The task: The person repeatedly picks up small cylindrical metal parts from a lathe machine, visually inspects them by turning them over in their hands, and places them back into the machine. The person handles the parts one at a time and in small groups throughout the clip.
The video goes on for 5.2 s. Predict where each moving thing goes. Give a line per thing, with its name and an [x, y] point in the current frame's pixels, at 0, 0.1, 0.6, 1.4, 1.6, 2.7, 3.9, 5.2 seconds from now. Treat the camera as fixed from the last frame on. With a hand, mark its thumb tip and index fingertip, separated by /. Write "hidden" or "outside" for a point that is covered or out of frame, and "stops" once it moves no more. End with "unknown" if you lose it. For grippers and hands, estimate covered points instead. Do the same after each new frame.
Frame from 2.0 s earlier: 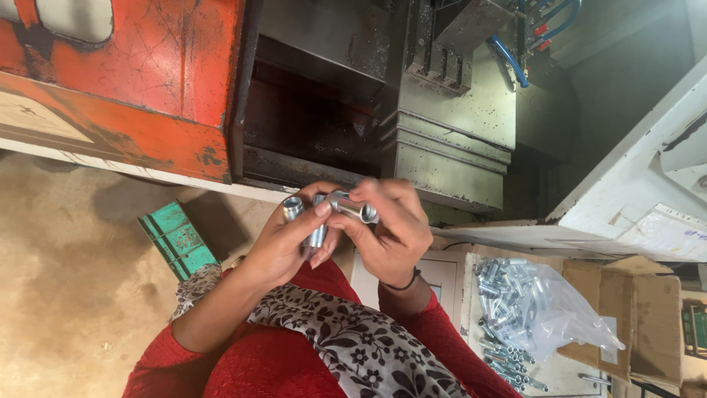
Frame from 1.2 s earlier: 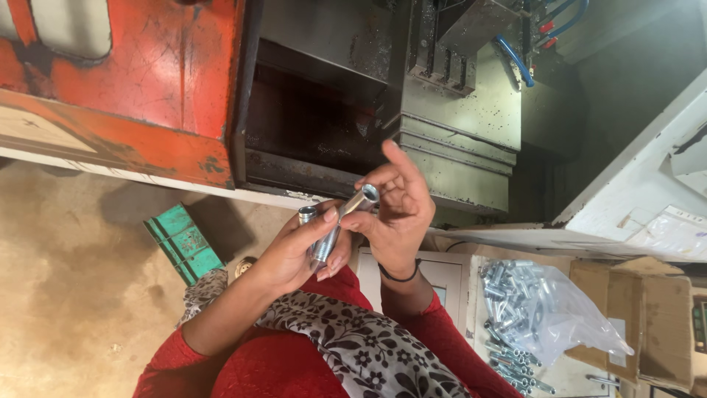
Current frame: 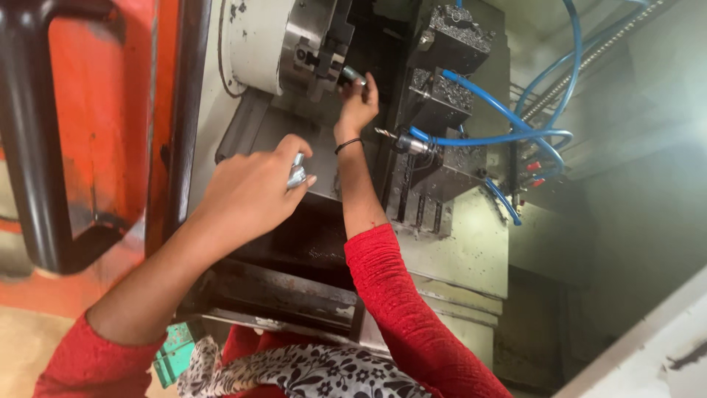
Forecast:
silver cylindrical metal sleeve: [353, 75] [357, 69] [356, 67] [352, 62] [356, 61] [352, 61] [293, 124] [293, 124]
silver cylindrical metal sleeve: [295, 175] [290, 173] [302, 183] [313, 188] [314, 191] [319, 195] outside outside
left hand: [307, 180]/[298, 156] [305, 174]/[294, 150] [316, 181]/[306, 156] [325, 187]/[316, 163] [327, 190]/[318, 164] [319, 197]/[317, 170] outside outside
right hand: [357, 80]/[366, 73] [360, 75]/[370, 66] [362, 70]/[369, 61] [365, 62]/[360, 59] [364, 67]/[366, 59] [359, 62]/[356, 61] outside/[152, 382] outside

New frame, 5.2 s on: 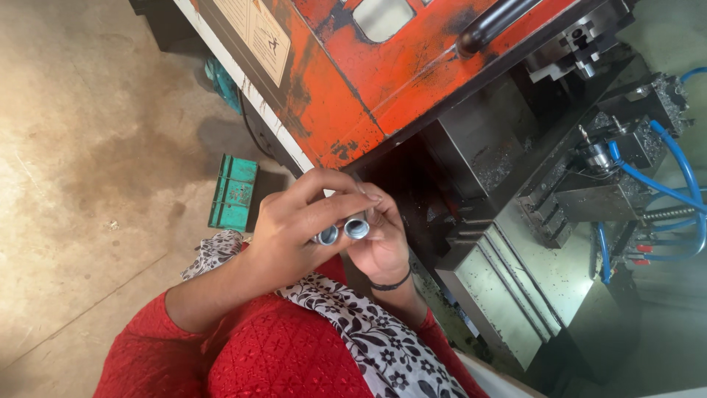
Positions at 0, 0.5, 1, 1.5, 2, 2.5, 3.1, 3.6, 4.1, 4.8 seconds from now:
silver cylindrical metal sleeve: [326, 234] [331, 234] [337, 252] [341, 271] [337, 280] [332, 245] [326, 210] [335, 214] [325, 217] [353, 192]
silver cylindrical metal sleeve: [356, 226] [364, 216] [373, 231] [386, 257] [386, 271] [338, 165] [354, 191] [361, 195] [355, 195] [358, 222]
silver cylindrical metal sleeve: hidden hidden hidden hidden hidden [331, 218] [360, 245] [364, 246] [436, 258] [383, 237]
left hand: [368, 228]/[368, 199] [383, 253]/[368, 197] [385, 270]/[381, 204] [388, 287]/[403, 235] [385, 298]/[407, 250] [325, 144]/[349, 151] [359, 198]/[364, 182] [367, 201]/[372, 188] [342, 185]/[364, 174] [335, 180]/[363, 197]
right hand: [369, 210]/[350, 196] [386, 238]/[345, 217] [381, 251]/[348, 233] [386, 275]/[357, 245] [392, 297]/[366, 255] [313, 266]/[347, 217] [330, 270]/[359, 222] [330, 263]/[365, 228] [436, 276]/[438, 241] [332, 235]/[356, 200]

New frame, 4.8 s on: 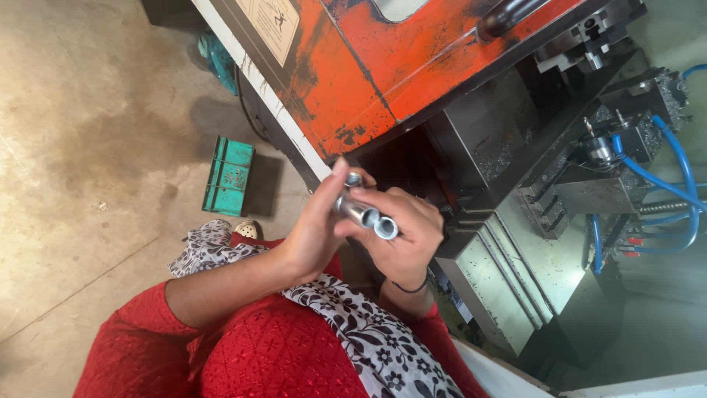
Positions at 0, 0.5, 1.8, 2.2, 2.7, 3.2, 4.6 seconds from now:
silver cylindrical metal sleeve: [352, 180] [316, 244] [322, 201] [324, 201] [326, 210] [326, 204] [265, 203]
silver cylindrical metal sleeve: [358, 211] [366, 209] [402, 217] [391, 218] [385, 216] [383, 221] [332, 215]
silver cylindrical metal sleeve: [384, 228] [400, 220] [432, 216] [421, 216] [411, 216] [410, 215] [348, 217]
left hand: [334, 167]/[362, 186] [355, 230]/[354, 197] [339, 212]/[362, 188] [342, 210]/[365, 189] [353, 226]/[365, 189] [349, 215]/[363, 182] [261, 174]/[321, 156]
right hand: [331, 225]/[357, 189] [343, 229]/[375, 208] [403, 225]/[409, 205] [394, 228]/[400, 205] [385, 225]/[391, 208] [392, 223]/[390, 210] [363, 196]/[333, 190]

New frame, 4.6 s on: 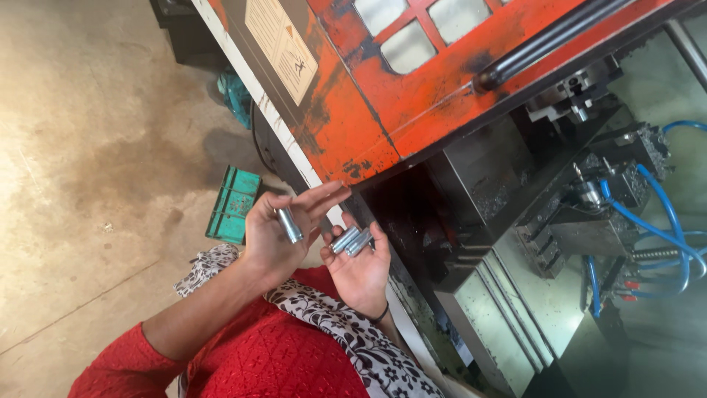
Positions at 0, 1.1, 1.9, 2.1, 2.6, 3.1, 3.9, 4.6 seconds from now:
silver cylindrical metal sleeve: [288, 223] [295, 219] [287, 202] [295, 198] [268, 185] [277, 188] [286, 188] [298, 191]
silver cylindrical metal sleeve: [345, 240] [352, 229] [328, 234] [326, 235] [332, 235] [332, 238] [331, 241] [330, 243]
silver cylindrical metal sleeve: [359, 243] [366, 232] [340, 238] [337, 239] [344, 240] [344, 242] [341, 245] [341, 248]
left hand: [289, 196]/[341, 184] [296, 215]/[301, 198] [279, 190]/[297, 198] [280, 194]/[300, 190] [292, 184]/[280, 162] [298, 206]/[282, 171] [292, 210]/[277, 177] [307, 212]/[295, 181]
right hand: [374, 224]/[346, 217] [364, 228]/[357, 215] [347, 226]/[328, 214] [346, 225]/[328, 215] [350, 226]/[336, 219] [350, 230]/[335, 221] stops

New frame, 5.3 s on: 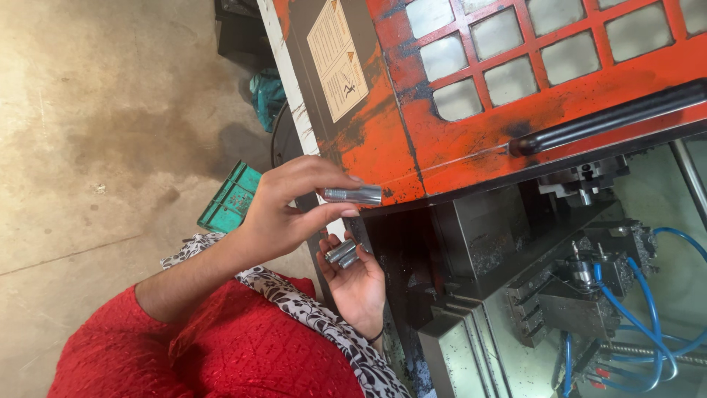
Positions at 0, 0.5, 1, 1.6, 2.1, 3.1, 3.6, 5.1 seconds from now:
silver cylindrical metal sleeve: [352, 195] [350, 196] [350, 196] [348, 196] [325, 199] [306, 148] [311, 155] [324, 164]
left hand: [351, 212]/[353, 184] [350, 214]/[348, 183] [350, 214]/[343, 182] [346, 213]/[344, 186] [340, 226]/[329, 192] [317, 167]/[308, 117] [314, 160]/[321, 124] [312, 146]/[334, 132]

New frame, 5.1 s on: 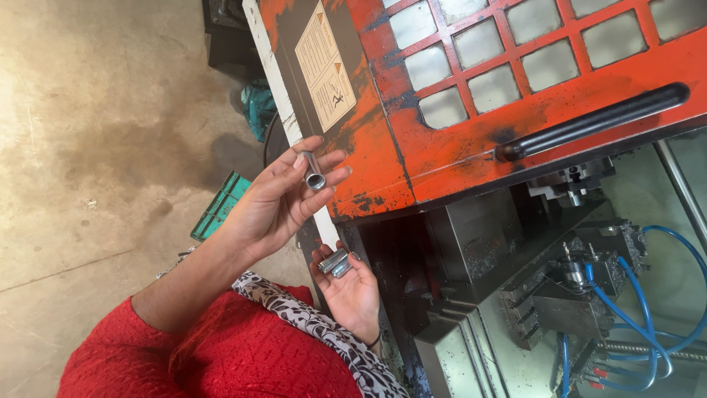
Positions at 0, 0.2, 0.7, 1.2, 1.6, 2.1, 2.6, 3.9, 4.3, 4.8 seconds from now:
silver cylindrical metal sleeve: [312, 171] [313, 172] [311, 169] [312, 187] [344, 216] [372, 231] [365, 255] [368, 254] [371, 258] [378, 262]
silver cylindrical metal sleeve: [333, 260] [333, 260] [332, 261] [357, 233] [379, 231] [425, 258] [399, 255] [407, 249] [401, 267] [407, 274]
silver cylindrical metal sleeve: [342, 268] [343, 267] [341, 268] [375, 231] [397, 230] [442, 264] [384, 257] [389, 256] [387, 262] [392, 268]
left hand: [299, 155]/[322, 140] [299, 153]/[326, 139] [294, 150]/[328, 145] [300, 159]/[326, 154] [334, 182]/[360, 190] [381, 184]/[406, 204] [385, 230]/[405, 232] [385, 203]/[424, 222] [390, 203]/[427, 237] [398, 210]/[434, 237]
right hand: [352, 256]/[338, 246] [352, 255]/[338, 245] [351, 256]/[337, 246] [363, 237]/[361, 210] [388, 237]/[385, 208] [433, 265]/[432, 235] [390, 263]/[416, 235] [375, 284]/[430, 238] [368, 292]/[434, 231] [369, 295]/[440, 238]

